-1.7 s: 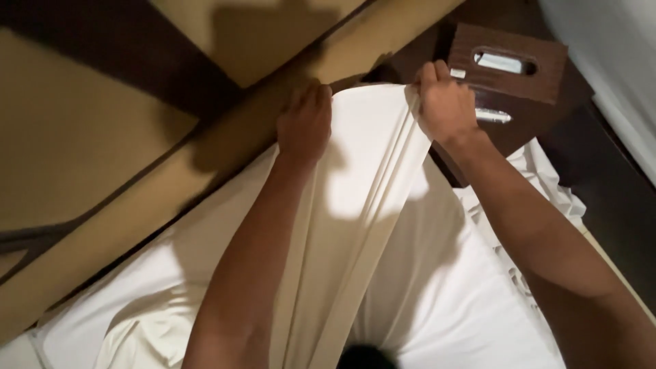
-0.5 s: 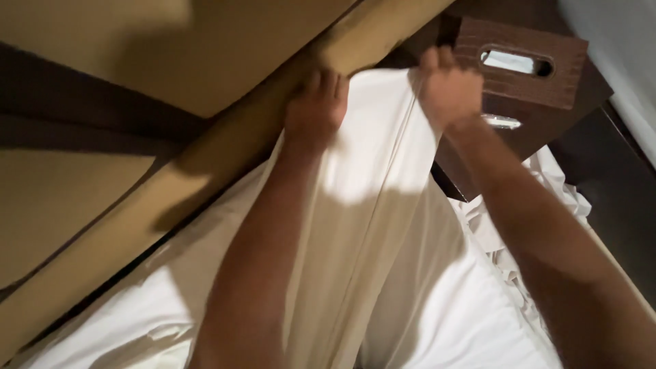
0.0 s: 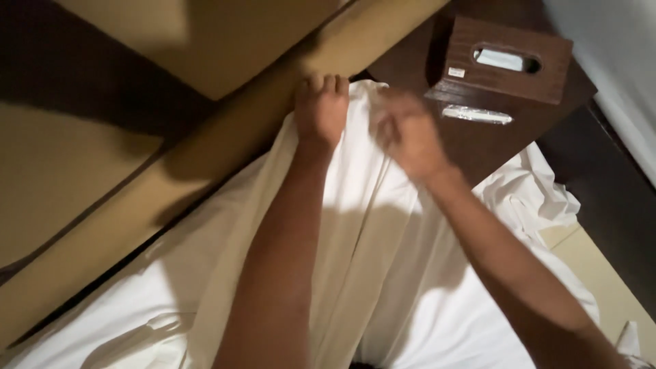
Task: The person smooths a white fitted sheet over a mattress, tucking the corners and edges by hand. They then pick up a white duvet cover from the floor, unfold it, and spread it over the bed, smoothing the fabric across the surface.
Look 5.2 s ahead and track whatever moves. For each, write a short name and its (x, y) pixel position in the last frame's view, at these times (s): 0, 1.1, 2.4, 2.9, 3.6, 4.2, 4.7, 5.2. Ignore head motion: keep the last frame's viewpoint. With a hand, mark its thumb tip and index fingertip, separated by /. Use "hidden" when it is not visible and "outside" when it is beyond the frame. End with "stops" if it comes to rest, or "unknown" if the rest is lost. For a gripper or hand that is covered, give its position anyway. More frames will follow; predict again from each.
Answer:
cream-white bed sheet: (354, 246) (274, 315) (256, 325) (281, 328) (282, 321) (241, 312) (230, 307) (203, 331)
left hand: (340, 91)/(338, 85) (222, 262)/(213, 256) (207, 280)/(226, 263) (275, 291)/(270, 297) (284, 237)/(288, 226) (129, 235)/(114, 227) (65, 253)/(74, 251) (5, 305)/outside
right hand: (382, 122)/(387, 104) (259, 230)/(243, 221) (226, 205)/(234, 196) (308, 227)/(291, 212) (270, 227)/(262, 221) (191, 172)/(191, 167) (242, 153)/(245, 143) (209, 164)/(212, 146)

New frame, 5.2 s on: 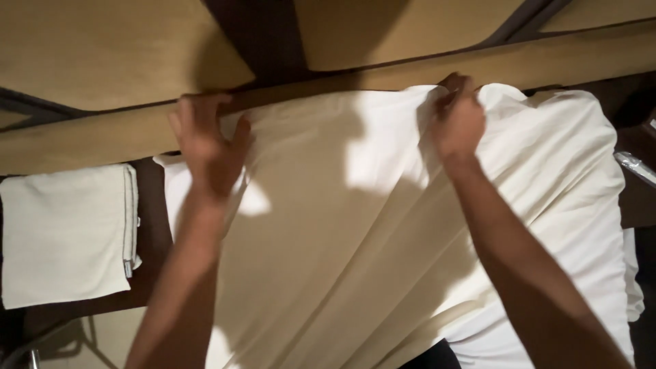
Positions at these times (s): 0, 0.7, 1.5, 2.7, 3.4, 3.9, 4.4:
cream-white bed sheet: (369, 231) (364, 246) (399, 244) (344, 268) (326, 281) (324, 291) (308, 279)
left hand: (247, 118)/(227, 100) (300, 183)/(286, 150) (303, 184)/(290, 155) (281, 188)/(273, 152) (245, 198)/(234, 180) (250, 219)/(252, 203) (274, 240)/(272, 233)
right hand: (437, 98)/(451, 85) (337, 180)/(364, 147) (333, 176)/(362, 145) (287, 214)/(316, 189) (298, 210)/(316, 190) (300, 230)/(304, 225) (330, 253)/(344, 243)

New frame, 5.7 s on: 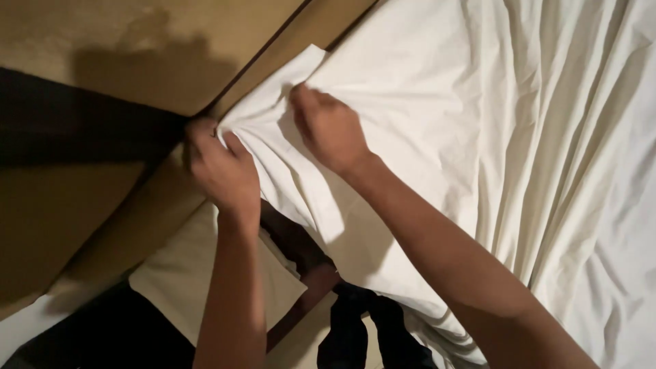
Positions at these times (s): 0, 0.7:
cream-white bed sheet: (441, 169) (464, 165)
left hand: (227, 131)/(216, 124) (365, 198)/(341, 140)
right hand: (297, 111)/(299, 100) (492, 219)/(523, 180)

